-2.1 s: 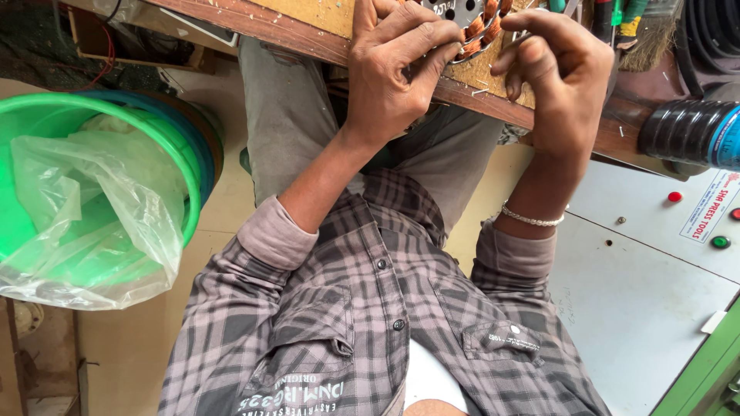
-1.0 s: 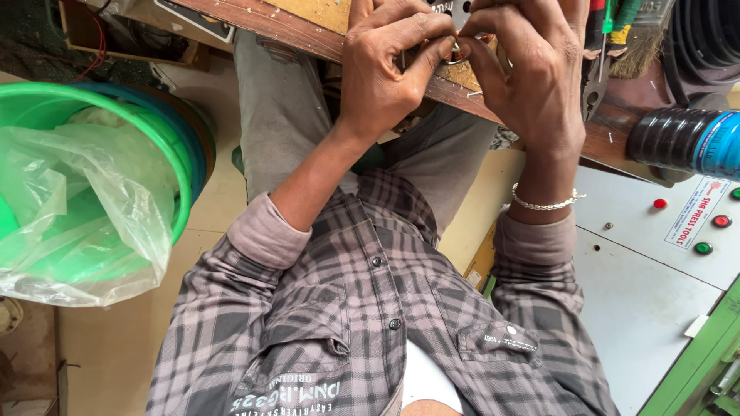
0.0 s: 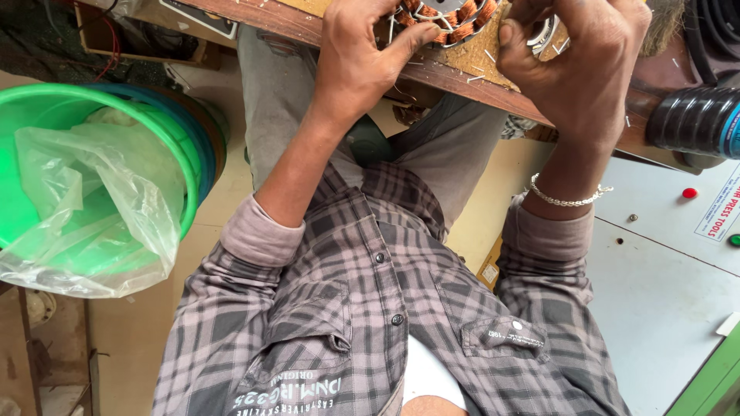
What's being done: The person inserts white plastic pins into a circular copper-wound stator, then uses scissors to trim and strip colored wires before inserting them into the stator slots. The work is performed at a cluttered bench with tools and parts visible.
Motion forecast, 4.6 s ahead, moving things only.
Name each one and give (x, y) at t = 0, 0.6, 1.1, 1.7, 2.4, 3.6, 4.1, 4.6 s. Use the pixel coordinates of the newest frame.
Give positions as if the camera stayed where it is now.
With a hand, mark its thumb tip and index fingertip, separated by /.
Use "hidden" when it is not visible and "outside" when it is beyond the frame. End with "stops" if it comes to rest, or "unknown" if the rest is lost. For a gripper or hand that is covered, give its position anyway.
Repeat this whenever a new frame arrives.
copper-wound stator: (444, 9) outside outside outside outside outside outside (388, 25)
red wire with white sleeve: hidden hidden hidden hidden hidden hidden (560, 180) (484, 177)
yellow wire with white sleeve: hidden hidden hidden hidden hidden hidden (556, 185) (487, 171)
blue wire with white sleeve: hidden hidden hidden hidden hidden hidden (526, 146) (481, 124)
left hand: (436, 26)/(421, 2) outside unknown
right hand: (528, 39)/(529, 28) (542, 88)/(525, 86) (464, 157)/(456, 158) (582, 152)/(564, 155) outside unknown

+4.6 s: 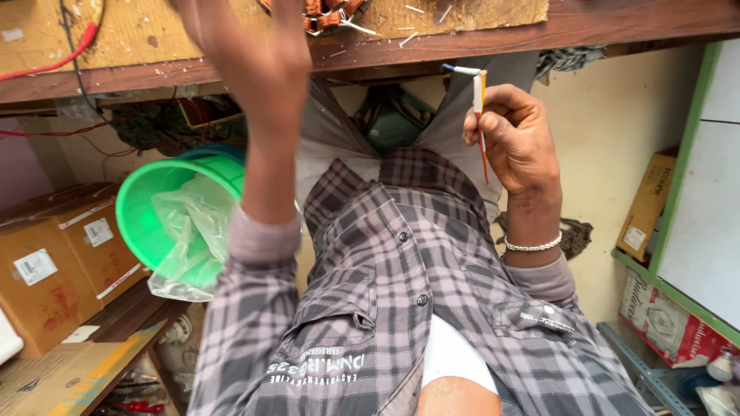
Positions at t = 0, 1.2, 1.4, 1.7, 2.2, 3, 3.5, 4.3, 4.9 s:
copper-wound stator: (321, 9) outside stops
red wire with white sleeve: (480, 129) (415, 120) (412, 129) (400, 135) (481, 90) (475, 99) (473, 105) (404, 170) (401, 136)
yellow wire with white sleeve: (482, 121) (407, 119) (399, 128) (403, 136) (482, 92) (476, 100) (475, 106) (404, 170) (407, 137)
blue wire with white sleeve: (456, 69) (424, 120) (415, 142) (358, 131) (441, 67) (440, 79) (437, 76) (362, 173) (356, 144)
left hand: (286, 6)/(257, 1) (403, 123)/(408, 110) (408, 135)/(407, 108) (388, 130)/(387, 121) (234, 256)/(223, 242) (195, 297)/(155, 261) (265, 387)/(181, 405) (400, 175)/(401, 162) (394, 135)/(394, 127)
right hand: (489, 115)/(480, 97) (440, 132)/(437, 129) (429, 134)/(429, 129) (418, 146)/(420, 132) (501, 100)/(490, 114) (489, 118)/(479, 131) (486, 116)/(475, 124) (424, 166)/(411, 170) (428, 136)/(427, 114)

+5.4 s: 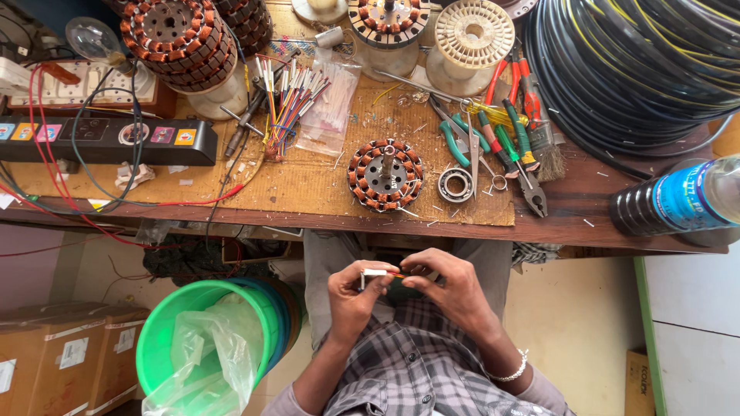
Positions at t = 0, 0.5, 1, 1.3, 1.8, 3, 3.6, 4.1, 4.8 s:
red wire with white sleeve: (391, 273) (410, 267) (410, 269) (409, 269) (446, 256) hidden hidden hidden hidden
yellow wire with white sleeve: (394, 275) (403, 310) (399, 300) (389, 299) hidden hidden hidden hidden hidden
blue wire with white sleeve: (363, 280) (378, 274) (356, 272) (352, 271) hidden hidden hidden hidden hidden
left hand: (390, 275)/(390, 271) (401, 277)/(399, 259) (378, 265)/(382, 264) (373, 262)/(379, 261) (362, 210)/(340, 180) (350, 212)/(356, 214) (377, 226)/(391, 228) (415, 204)/(423, 190) (423, 202)/(421, 195)
right hand: (407, 280)/(410, 266) (418, 271)/(419, 264) (445, 273)/(447, 270) (452, 273)/(454, 269) (460, 261)/(465, 256) (443, 162)/(432, 152) (418, 197)/(418, 188) (450, 208)/(450, 203) (455, 193)/(454, 195)

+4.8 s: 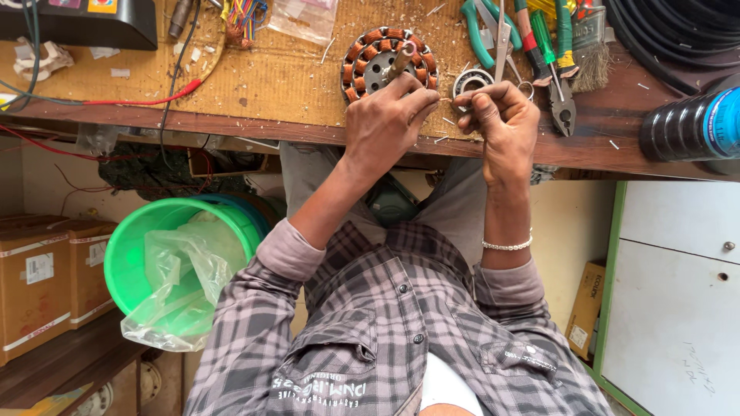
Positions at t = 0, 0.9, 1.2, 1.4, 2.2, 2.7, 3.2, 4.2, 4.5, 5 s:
left hand: (436, 105)/(435, 95) (431, 100)/(436, 88) (429, 102)/(437, 90) (424, 105)/(435, 91) (420, 104)/(428, 88) (422, 104)/(432, 89) (431, 98)/(430, 86) stops
right hand: (478, 94)/(474, 97) (464, 106)/(472, 88) (455, 106)/(461, 97) (453, 82)/(461, 75) (443, 99)/(449, 95) (450, 82)/(458, 78) (439, 99)/(446, 93) (434, 90)/(442, 84) (438, 82)/(446, 75) (436, 94)/(440, 88)

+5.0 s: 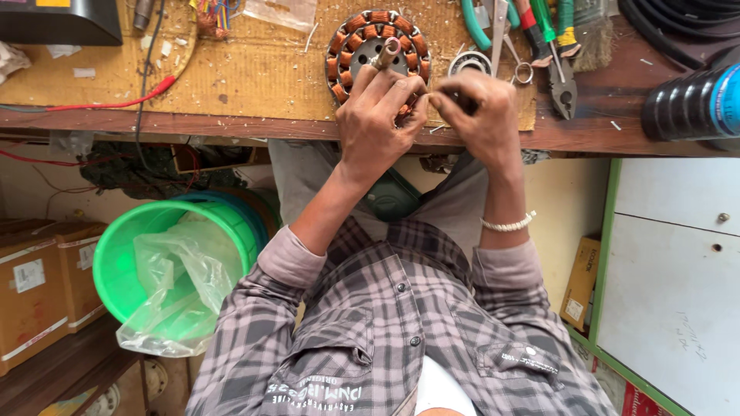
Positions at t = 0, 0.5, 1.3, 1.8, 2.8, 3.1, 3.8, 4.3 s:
right hand: (430, 90)/(433, 83) (433, 93)/(438, 83) (435, 94)/(442, 89) (437, 94)/(445, 88) (431, 94)/(437, 87) (431, 84)/(435, 79) (433, 76)/(441, 69) (430, 77)/(439, 69)

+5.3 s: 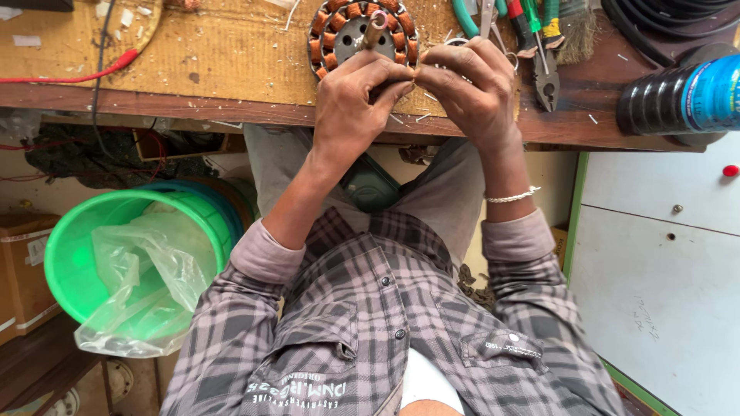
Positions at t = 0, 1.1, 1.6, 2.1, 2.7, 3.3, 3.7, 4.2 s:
copper-wound stator: (363, 43) (368, 40) (380, 49) (379, 94) (378, 21) stops
red wire with white sleeve: hidden hidden hidden (389, 125) (393, 101) (376, 83) stops
yellow wire with white sleeve: hidden hidden hidden hidden (392, 178) (394, 172) (416, 148) (417, 168)
left hand: (410, 84)/(408, 68) (409, 83)/(406, 71) (382, 36)/(371, 2) (373, 85)/(360, 92) (378, 172)/(379, 163) (360, 156)/(363, 149) (361, 143)/(352, 113) (418, 194)/(421, 158)
right hand: (416, 77)/(419, 69) (421, 73)/(417, 65) (463, 155)/(448, 162) (393, 154)/(399, 134) (394, 190)/(398, 181) (423, 198)/(411, 193) (457, 163)/(454, 162) (445, 163)/(444, 162)

